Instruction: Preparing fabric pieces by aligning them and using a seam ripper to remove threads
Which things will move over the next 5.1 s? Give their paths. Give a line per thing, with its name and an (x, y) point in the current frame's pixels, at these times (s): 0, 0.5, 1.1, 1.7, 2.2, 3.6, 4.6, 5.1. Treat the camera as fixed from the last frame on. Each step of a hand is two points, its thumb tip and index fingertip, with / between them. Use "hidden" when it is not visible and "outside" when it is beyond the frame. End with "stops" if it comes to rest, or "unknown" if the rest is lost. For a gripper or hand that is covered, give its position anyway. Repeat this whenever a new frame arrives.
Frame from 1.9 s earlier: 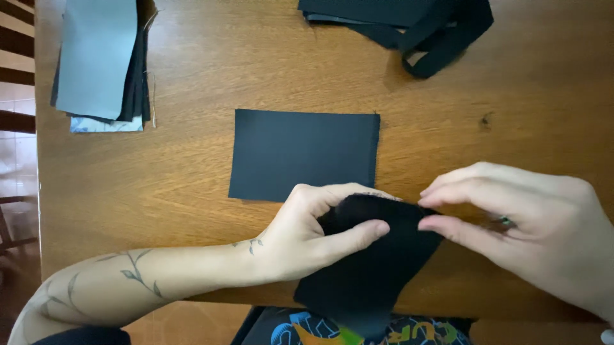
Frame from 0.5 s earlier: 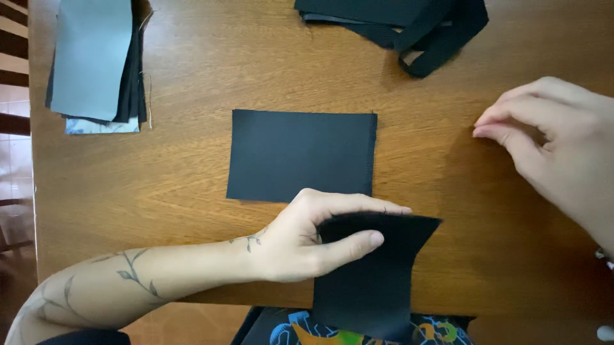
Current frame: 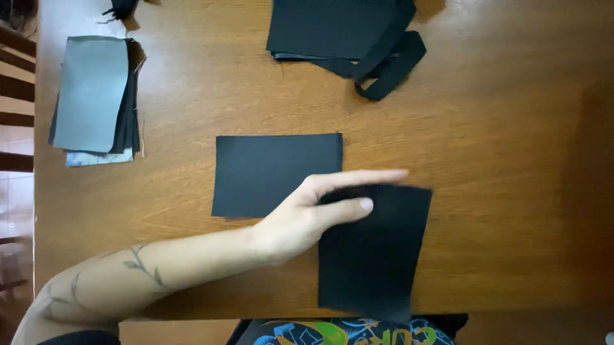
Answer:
black fabric piece: (371, 251) (364, 236) (357, 236) (356, 235) (356, 235) (355, 247) (364, 253) (370, 252)
green seam ripper: hidden hidden (446, 195) (447, 193) (449, 196) (415, 193) (465, 187) (492, 184)
left hand: (371, 205)/(403, 176) (395, 203)/(397, 180) (390, 201)/(390, 190) (389, 201)/(390, 190) (389, 201)/(389, 190) (392, 205)/(397, 191) (402, 219)/(400, 180) (406, 222)/(408, 177)

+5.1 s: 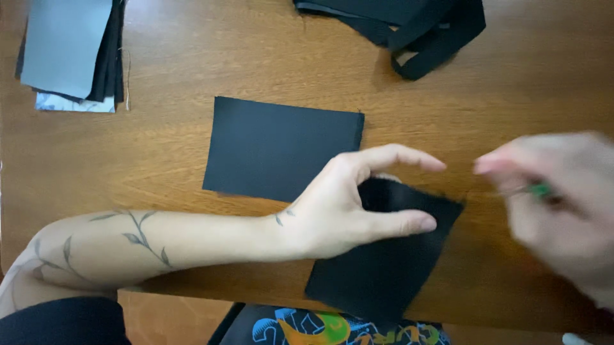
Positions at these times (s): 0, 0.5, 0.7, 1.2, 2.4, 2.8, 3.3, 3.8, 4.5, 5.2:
black fabric piece: (382, 251) (381, 249) (379, 254) (383, 259) (372, 231) (360, 237) (364, 240) (357, 244) (351, 250) (348, 252)
green seam ripper: (539, 191) (500, 204) (567, 164) (501, 200) (515, 149) (526, 171) (498, 180) (498, 182) (568, 174) (564, 158)
black thread strand: hidden hidden (468, 180) (438, 195) (479, 163) (463, 186) (457, 169) hidden hidden (501, 154)
left hand: (432, 223)/(441, 169) (427, 215)/(441, 164) (427, 220)/(444, 159) (423, 222)/(445, 153) (412, 188)/(432, 143) (401, 194)/(426, 158) (412, 203)/(428, 161) (411, 208)/(415, 172) (408, 226)/(420, 195) (407, 233)/(407, 182)
right hand: (494, 163)/(482, 168) (453, 187)/(445, 193) (503, 144)/(501, 157) (439, 200)/(443, 202) (485, 153)/(465, 173) (466, 191)/(467, 184) (511, 157)/(485, 156) (455, 188)/(448, 201) (486, 175)/(462, 159) (491, 168)/(490, 184)

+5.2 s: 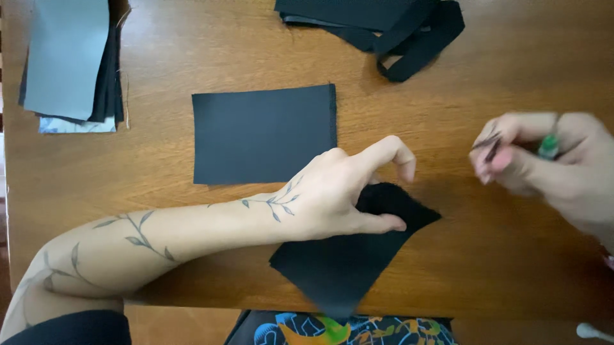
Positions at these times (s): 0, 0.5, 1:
black fabric piece: (347, 249) (347, 248) (365, 240)
left hand: (404, 227)/(400, 178) (405, 224)/(406, 170) (410, 213)/(411, 172)

